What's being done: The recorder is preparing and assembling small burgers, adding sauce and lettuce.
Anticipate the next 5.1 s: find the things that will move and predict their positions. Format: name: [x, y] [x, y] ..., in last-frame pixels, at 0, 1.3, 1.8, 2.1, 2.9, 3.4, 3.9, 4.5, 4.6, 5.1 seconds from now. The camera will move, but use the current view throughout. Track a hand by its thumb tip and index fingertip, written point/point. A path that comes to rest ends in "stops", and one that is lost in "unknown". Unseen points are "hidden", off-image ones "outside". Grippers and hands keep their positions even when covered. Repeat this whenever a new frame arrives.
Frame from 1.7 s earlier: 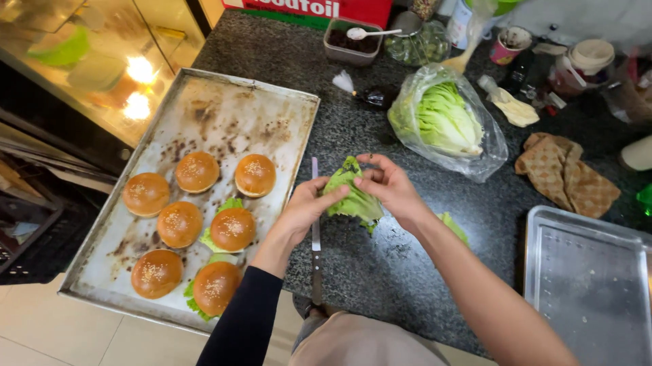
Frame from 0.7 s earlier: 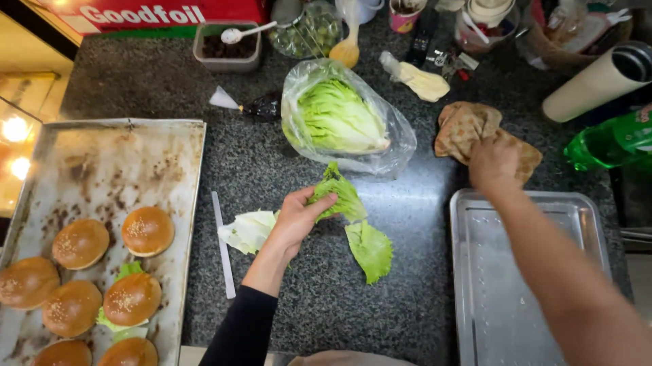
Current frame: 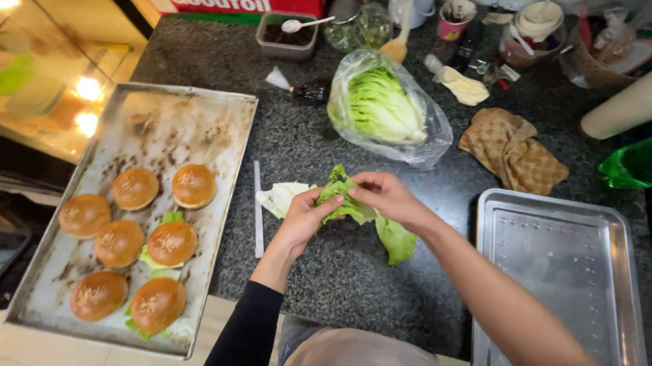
trimmed green lettuce leaf: [343, 199] [307, 230] [288, 228] [291, 227] [280, 242] [302, 235] [331, 257] [320, 267] stops
long knife with wooden handle: [259, 229] [259, 229] [259, 229] [259, 229] [259, 229] [259, 229] [255, 245] [287, 292] [293, 301] [302, 295]
left hand: [341, 198]/[347, 193] [304, 227]/[308, 224] [285, 229]/[289, 226] [288, 227]/[291, 224] [278, 242]/[281, 241] [290, 237]/[288, 232] [260, 276]/[247, 256] [274, 326]/[269, 325] [279, 339]/[273, 336] [285, 335]/[280, 333]
right hand: [350, 192]/[342, 189] [319, 184]/[330, 192] [299, 188]/[311, 191] [297, 195]/[320, 199] [303, 204]/[311, 205] [303, 227]/[306, 226] [335, 249]/[343, 230] [321, 285]/[322, 266] stops

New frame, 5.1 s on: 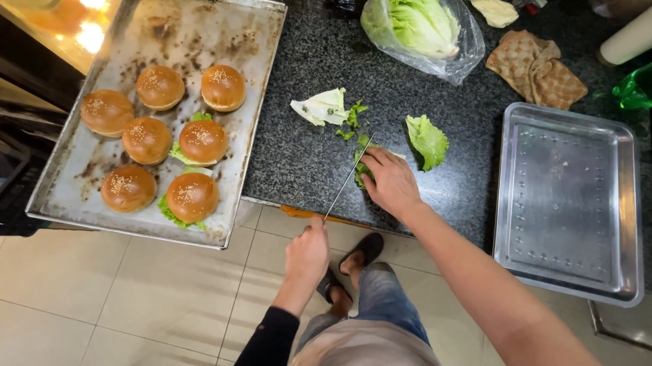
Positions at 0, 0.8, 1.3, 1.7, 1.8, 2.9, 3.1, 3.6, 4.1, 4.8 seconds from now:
trimmed green lettuce leaf: [362, 166] [377, 162] [378, 111] [334, 105] [335, 107] [233, 78] [194, 73] [165, 94] [201, 67] [215, 36]
long knife with wooden handle: [336, 198] [290, 162] [285, 138] [278, 138] stops
sesame burger bun: [222, 87] [222, 87] [222, 87] [222, 87] [222, 87] [222, 87] [222, 87] [219, 82] [243, 56] [259, 28]
left hand: [324, 229]/[318, 229] [291, 198]/[280, 190] [292, 158]/[278, 147] [340, 94]/[294, 51] [340, 105]/[319, 44] [227, 69]/[228, 63] [190, 67]/[185, 63] [152, 88]/[146, 85] [198, 57]/[199, 51] [219, 37]/[188, 3]
right hand: [364, 176]/[363, 159] [404, 158]/[396, 139] [387, 123]/[385, 119] [347, 100]/[344, 89] [341, 104]/[332, 90] [246, 84]/[244, 83] [235, 62]/[235, 67] [213, 100]/[232, 52] [243, 74]/[242, 44] [254, 45]/[256, 10]

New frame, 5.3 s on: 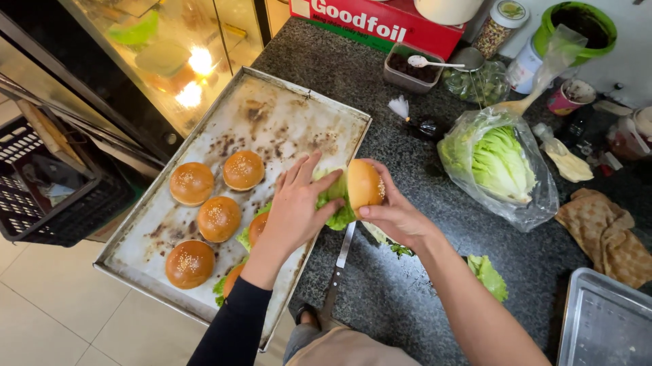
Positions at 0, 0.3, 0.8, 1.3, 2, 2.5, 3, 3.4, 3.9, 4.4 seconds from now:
trimmed green lettuce leaf: [337, 200] [335, 219] [306, 195] [270, 193] [274, 189] stops
green lettuce leaf: [488, 277] [488, 277] [488, 277] [488, 277] [488, 277] [476, 272] [417, 222] [328, 236] [231, 204] [180, 229]
sesame burger bun: [365, 187] [356, 201] [332, 188] [292, 183] stops
left hand: [338, 204]/[338, 171] [330, 209]/[340, 177] [278, 190]/[261, 150] [237, 198]/[217, 168] [428, 228]/[418, 226] [438, 256]/[444, 232] [409, 219]/[401, 209] [332, 227]/[326, 219] [235, 208]/[240, 206] [179, 236]/[181, 233]
right hand: [363, 213]/[366, 161] [366, 219]/[358, 174] [337, 192]/[344, 153] [288, 184]/[315, 154] [494, 232]/[486, 237] [473, 276]/[484, 265] [426, 224]/[416, 210] [340, 229]/[334, 218] [250, 217]/[246, 206] [192, 229]/[188, 223]

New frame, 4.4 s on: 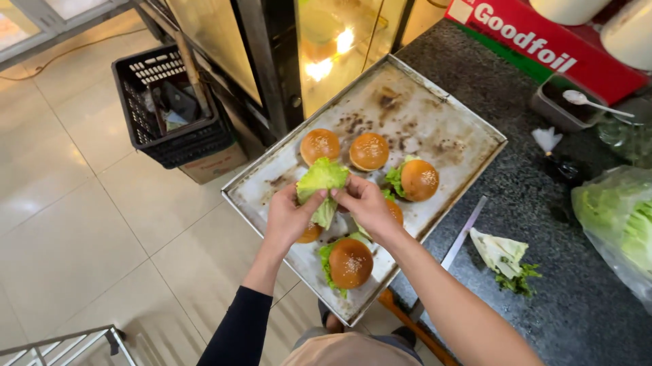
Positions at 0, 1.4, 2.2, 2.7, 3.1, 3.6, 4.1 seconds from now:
green lettuce leaf: [323, 186] [301, 190] [339, 196] [335, 197] [311, 182] [281, 198] [300, 207]
sesame burger bun: [307, 231] [340, 193] [370, 198] [357, 200] [331, 199] [294, 217] [303, 222]
left hand: [322, 193]/[320, 190] [296, 192]/[297, 183] [334, 201]/[321, 187] [327, 196]/[316, 171] [304, 192]/[288, 174] [296, 208]/[266, 184] [302, 207]/[266, 173]
right hand: [332, 190]/[326, 184] [331, 208]/[342, 173] [368, 216]/[374, 170] [378, 199]/[364, 172] [339, 200]/[351, 163] [354, 194]/[359, 170] [412, 190]/[406, 182]

